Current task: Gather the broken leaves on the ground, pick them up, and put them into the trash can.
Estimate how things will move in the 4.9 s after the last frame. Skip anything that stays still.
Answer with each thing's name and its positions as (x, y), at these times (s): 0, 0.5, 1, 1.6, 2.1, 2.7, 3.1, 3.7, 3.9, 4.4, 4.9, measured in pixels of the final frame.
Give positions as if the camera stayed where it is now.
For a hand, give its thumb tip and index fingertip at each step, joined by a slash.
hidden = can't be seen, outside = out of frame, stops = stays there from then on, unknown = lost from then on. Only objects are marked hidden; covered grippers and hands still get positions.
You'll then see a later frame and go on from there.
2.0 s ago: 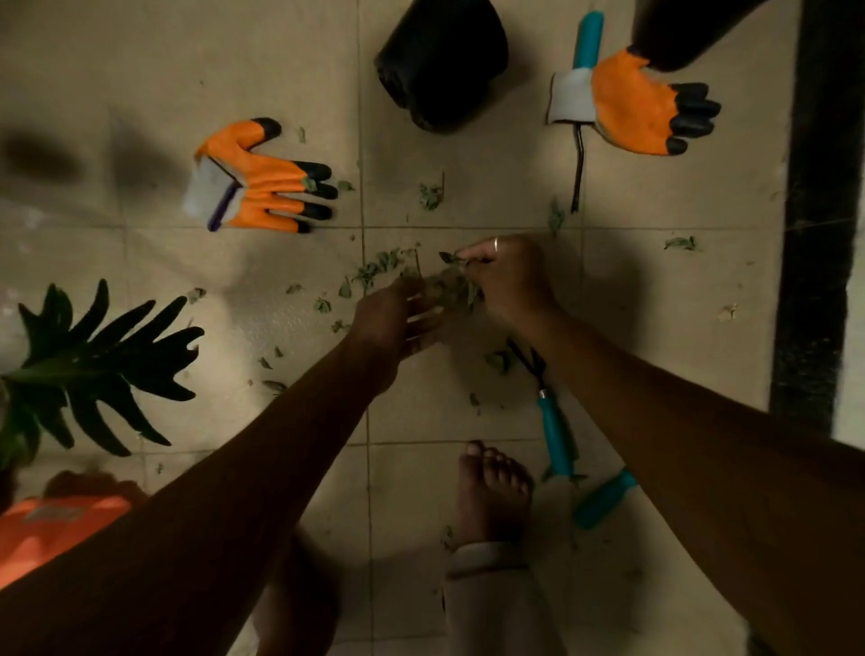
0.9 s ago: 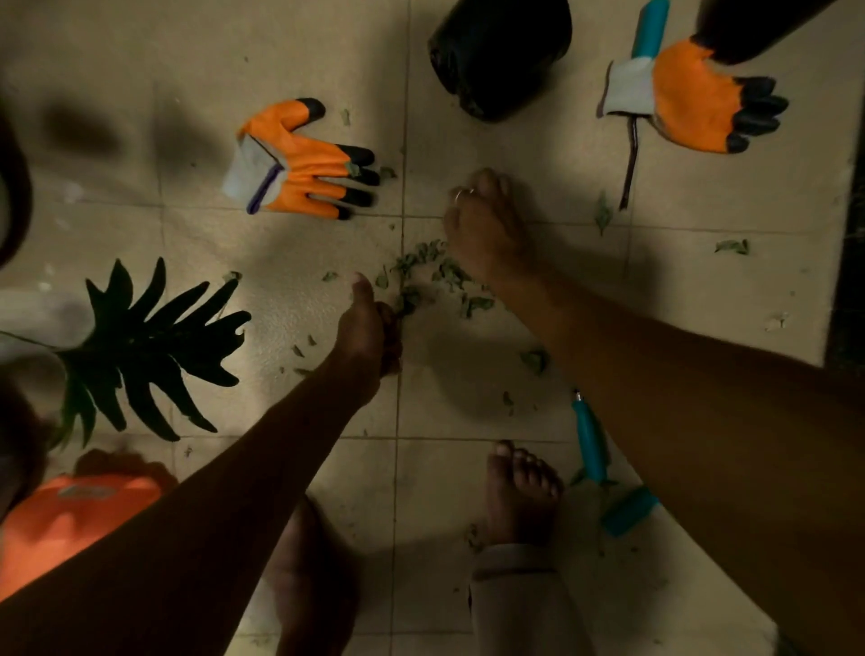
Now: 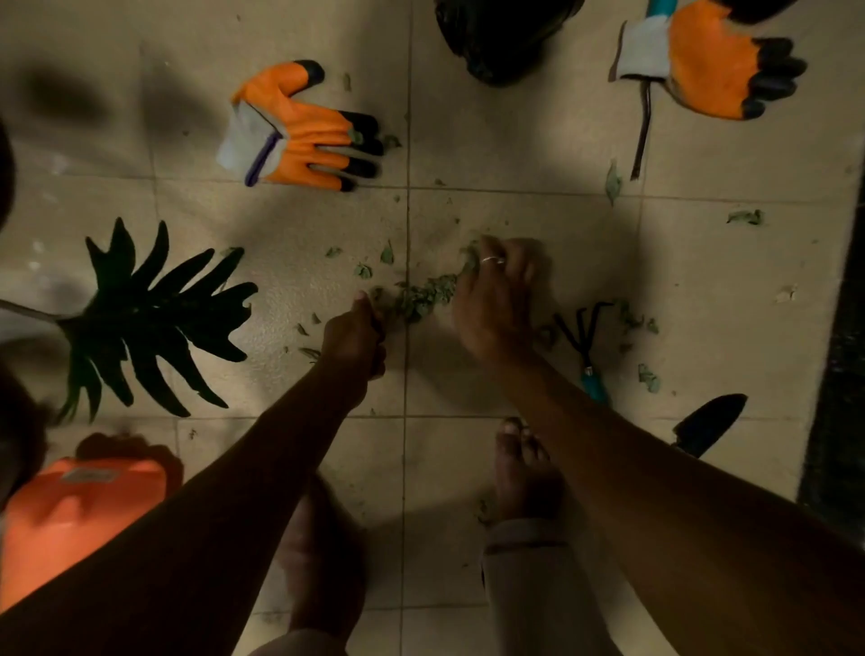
bunch of broken green leaves: (427, 295) (384, 314) (379, 343) (369, 378) (350, 360) (385, 304) (349, 296) (344, 366) (342, 389) stops
left hand: (359, 294)/(385, 321) (325, 319)/(352, 345) (360, 312)/(405, 307) (342, 308)/(396, 324) (341, 317)/(350, 340) (279, 323)/(307, 352) (229, 343)/(250, 360) (205, 388)/(242, 408) (198, 402)/(231, 424) (150, 425)/(183, 448) (108, 451)/(157, 465)
right hand: (468, 266)/(484, 234) (400, 323)/(393, 312) (388, 341)/(362, 320) (374, 378)/(369, 361) (352, 370)/(352, 351) (399, 342)/(437, 296) (322, 291)/(327, 249) (313, 390)/(278, 365) (292, 355)/(277, 330) (240, 390)/(217, 384) (166, 409)/(144, 396)

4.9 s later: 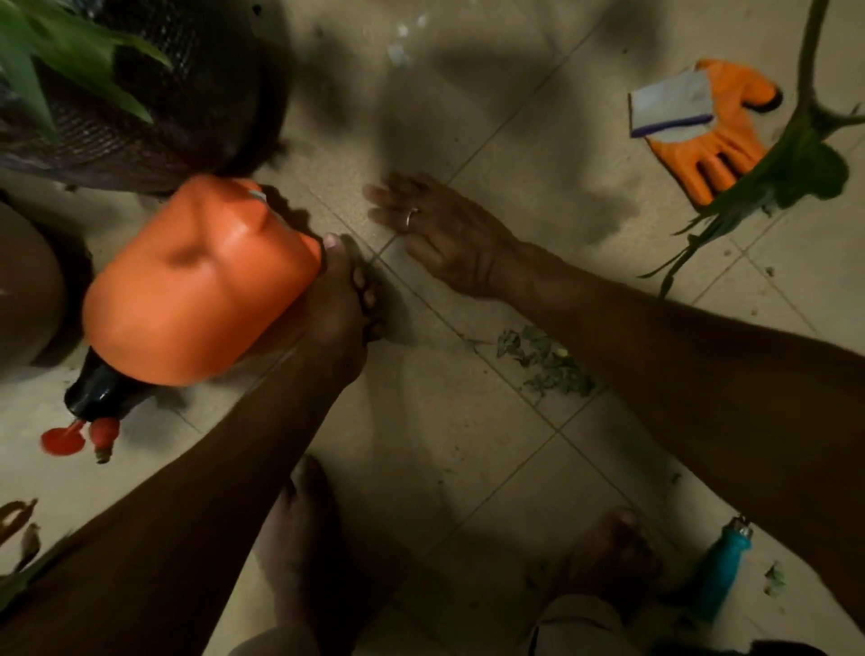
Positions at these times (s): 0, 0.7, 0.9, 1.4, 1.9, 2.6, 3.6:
bunch of broken green leaves: (546, 363) (546, 363) (534, 358) (488, 349) (500, 381) (523, 442) (512, 459)
left hand: (329, 234)/(360, 285) (437, 317)/(451, 373) (437, 323)/(449, 376) (388, 351)/(407, 406) (406, 376)/(427, 424) (491, 383)/(541, 412) (490, 382)/(518, 403)
right hand: (404, 245)/(379, 216) (620, 356)/(631, 310) (559, 357)/(572, 319) (481, 376)/(491, 301) (497, 413)/(483, 403) (496, 431)/(488, 411) (491, 429)/(500, 411)

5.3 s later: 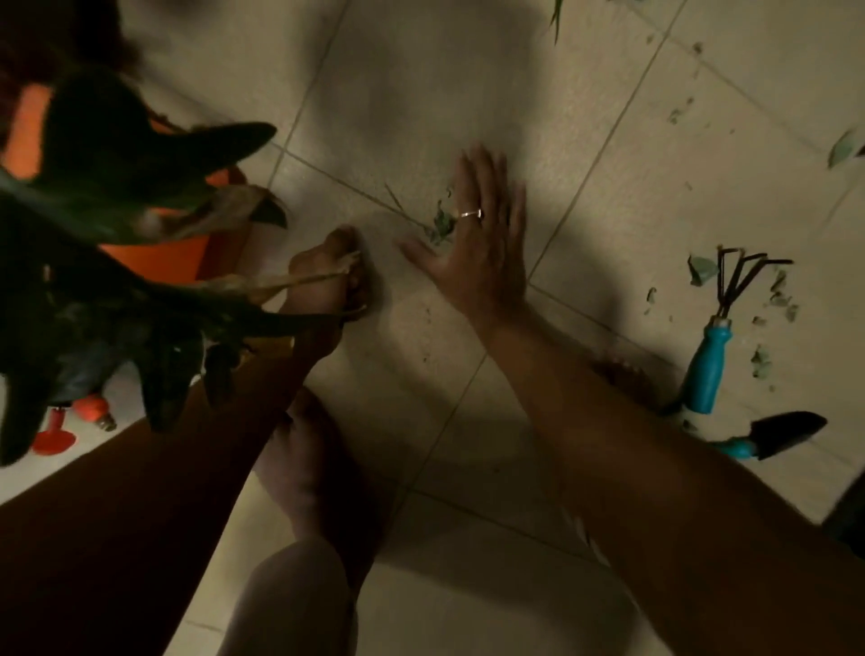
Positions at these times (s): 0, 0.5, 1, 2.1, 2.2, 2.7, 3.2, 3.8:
bunch of broken green leaves: (442, 223) (442, 223) (442, 223) hidden hidden (492, 307) (476, 345) hidden

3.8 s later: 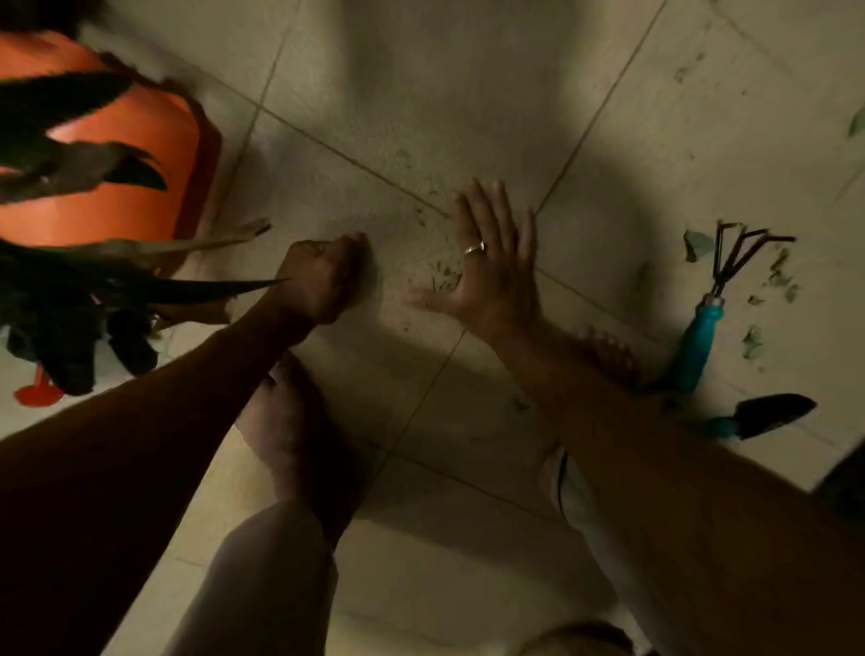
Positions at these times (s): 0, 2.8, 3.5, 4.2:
left hand: (352, 234)/(347, 271) (349, 257)/(347, 257) (388, 284)/(419, 320) (430, 273)/(439, 351)
right hand: (409, 296)/(460, 196) (409, 280)/(404, 269) (410, 317)/(412, 307) (459, 357)/(451, 361)

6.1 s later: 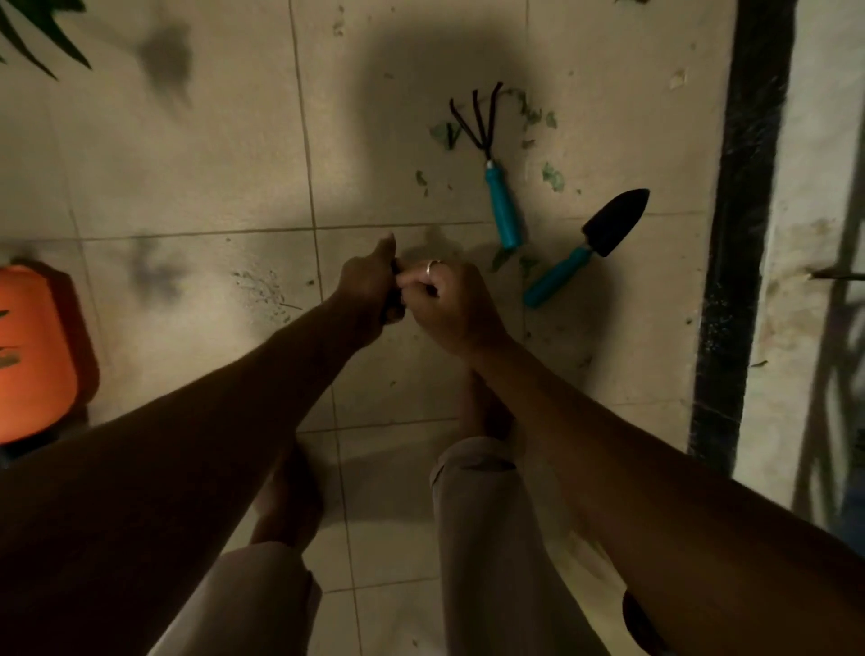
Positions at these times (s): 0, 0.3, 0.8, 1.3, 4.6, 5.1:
teal-handled hand rake: (492, 168) (492, 170) (515, 150) (635, 108) stops
left hand: (384, 235)/(410, 273) (397, 197)/(405, 239) (407, 206)/(410, 245) (456, 167)/(455, 206) (364, 183)/(373, 197) (343, 190)/(354, 211)
right hand: (408, 278)/(399, 289) (489, 209)/(504, 184) (525, 175)/(545, 161) (638, 133)/(657, 121) (513, 222)/(536, 203) (458, 239)/(475, 208)

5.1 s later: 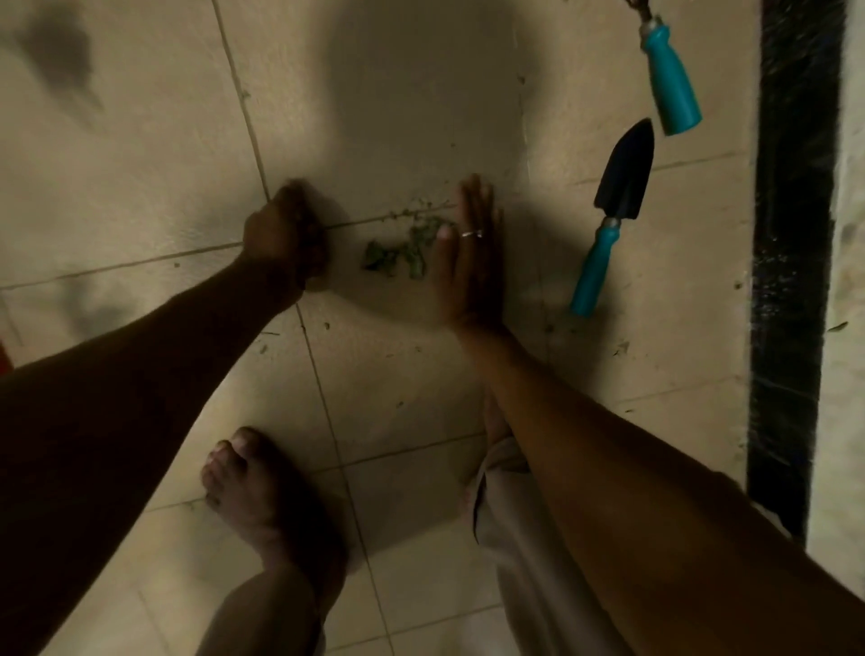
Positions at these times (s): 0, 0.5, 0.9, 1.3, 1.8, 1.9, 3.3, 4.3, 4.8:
bunch of broken green leaves: (408, 249) (369, 253) (356, 228) (351, 223) hidden hidden (377, 314) (364, 267) (358, 247)
left hand: (304, 185)/(322, 209) (278, 238)/(296, 270) (282, 242)/(298, 268) (296, 271)/(309, 308) (329, 273)/(341, 317) (329, 271)/(344, 311) (353, 237)/(369, 294) (303, 271)/(299, 305) (297, 270)/(297, 303)
right hand: (452, 225)/(468, 185) (376, 294)/(437, 222) (331, 235)/(387, 156) (368, 282)/(324, 210) unknown

